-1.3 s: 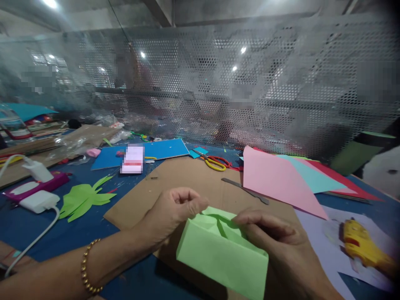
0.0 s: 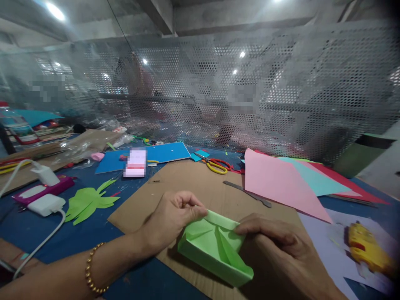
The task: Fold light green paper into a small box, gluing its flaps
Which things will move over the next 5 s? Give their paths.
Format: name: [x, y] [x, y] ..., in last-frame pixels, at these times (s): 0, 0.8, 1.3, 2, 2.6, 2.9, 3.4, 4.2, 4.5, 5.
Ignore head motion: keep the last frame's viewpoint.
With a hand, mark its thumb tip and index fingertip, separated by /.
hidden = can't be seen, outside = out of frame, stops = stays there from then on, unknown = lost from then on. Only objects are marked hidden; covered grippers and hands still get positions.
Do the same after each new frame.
light green folded paper box: [216, 247] [213, 255] [216, 260] [211, 256] [219, 251] [217, 252] [218, 256] [220, 265] [222, 272] [225, 282]
left hand: [211, 210]/[203, 215] [213, 218]/[211, 223] [214, 220]/[214, 225] [212, 217]/[211, 223] [212, 219]/[211, 223] [214, 223]/[220, 221] [213, 227]/[228, 229] [211, 231]/[216, 233] [214, 235]/[219, 240] [224, 236]/[219, 251]
right hand: [248, 235]/[237, 239] [246, 236]/[233, 238] [236, 216]/[238, 250] [231, 231]/[231, 242] [235, 222]/[230, 224] [237, 222]/[235, 230] [238, 220]/[240, 237] [232, 221]/[238, 244] [228, 227]/[231, 244] [224, 235]/[231, 253]

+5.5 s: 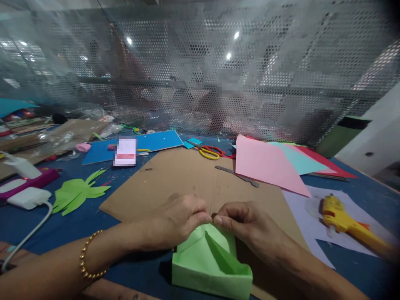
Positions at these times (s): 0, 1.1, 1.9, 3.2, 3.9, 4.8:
light green folded paper box: [211, 261] [210, 233] [209, 248] [205, 242] [202, 251] [218, 211]
left hand: [210, 215]/[201, 227] [199, 201]/[193, 212] [208, 211]/[205, 221] [205, 209]/[200, 220] [213, 213]/[208, 222] [213, 210]/[213, 198]
right hand: [213, 217]/[222, 234] [226, 196]/[229, 219] [220, 210]/[229, 227] [218, 207]/[230, 227] [211, 217]/[223, 235] [232, 194]/[223, 204]

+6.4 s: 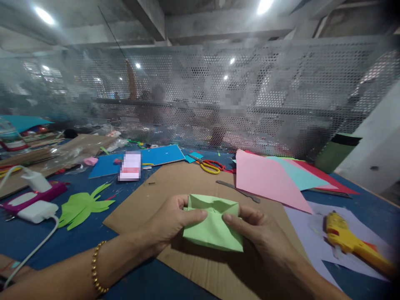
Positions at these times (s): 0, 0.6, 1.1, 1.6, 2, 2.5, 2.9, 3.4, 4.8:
light green folded paper box: [213, 223] [211, 221] [214, 207] [216, 221] [212, 219] [212, 229] [212, 228] [213, 223] [205, 233]
left hand: [213, 214]/[215, 208] [213, 215]/[215, 210] [212, 219]/[213, 215] [211, 218]/[216, 211] [207, 220]/[215, 211] [207, 225]/[212, 217] [214, 222]/[211, 211] [210, 210]/[213, 208] [203, 219]/[206, 204]

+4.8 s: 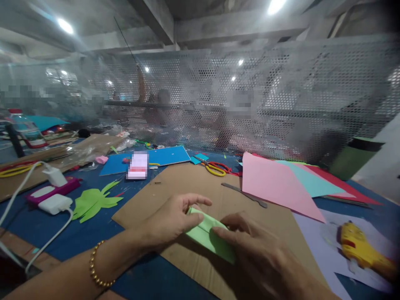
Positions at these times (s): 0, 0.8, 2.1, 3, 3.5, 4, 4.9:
light green folded paper box: [210, 234] [220, 233] [218, 241] [220, 249] [224, 243] [224, 245] [216, 239]
left hand: [208, 220]/[212, 205] [210, 217]/[219, 209] [217, 226]/[216, 238] [218, 231]/[214, 240] [214, 219]/[204, 230] [217, 223]/[210, 236] [213, 223]/[205, 235]
right hand: [227, 254]/[211, 237] [228, 225]/[233, 242] [225, 227]/[233, 251] [223, 232]/[242, 255] [229, 227]/[239, 250] [226, 228]/[244, 251] [226, 223]/[238, 244]

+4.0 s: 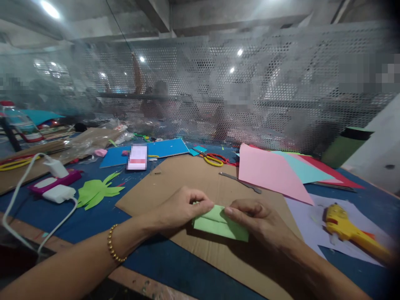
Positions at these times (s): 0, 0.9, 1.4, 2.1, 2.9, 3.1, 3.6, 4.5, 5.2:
light green folded paper box: [221, 223] [214, 219] [215, 225] [219, 222] [214, 228] [218, 220] [220, 223] [211, 223] [212, 230]
left hand: [215, 205]/[208, 217] [211, 206]/[204, 216] [213, 210]/[207, 220] [210, 202]/[197, 212] [214, 210]/[206, 221] [214, 212]/[206, 217] [214, 213]/[208, 219] [215, 219]/[205, 220] [218, 216]/[201, 221]
right hand: [223, 209]/[239, 229] [223, 205]/[234, 223] [218, 208]/[224, 225] [224, 206]/[230, 223] [217, 210]/[225, 226] [221, 205]/[226, 220] [219, 207]/[225, 221] [217, 219]/[231, 224] [217, 209]/[228, 225]

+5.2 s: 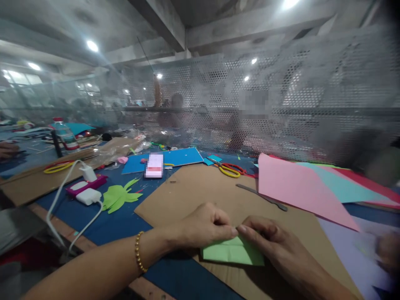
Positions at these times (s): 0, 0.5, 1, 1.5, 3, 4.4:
light green folded paper box: [233, 250] [237, 243] [242, 234] [232, 241] [233, 239] [233, 230]
left hand: [240, 235]/[220, 238] [233, 224]/[222, 233] [228, 215]/[219, 223] [236, 224]/[227, 234] [232, 217]/[224, 230] [227, 208]/[224, 225]
right hand: [238, 226]/[251, 247] [241, 222]/[253, 244] [251, 215]/[258, 237] [242, 222]/[254, 244] [244, 222]/[248, 241] [241, 233]/[238, 208]

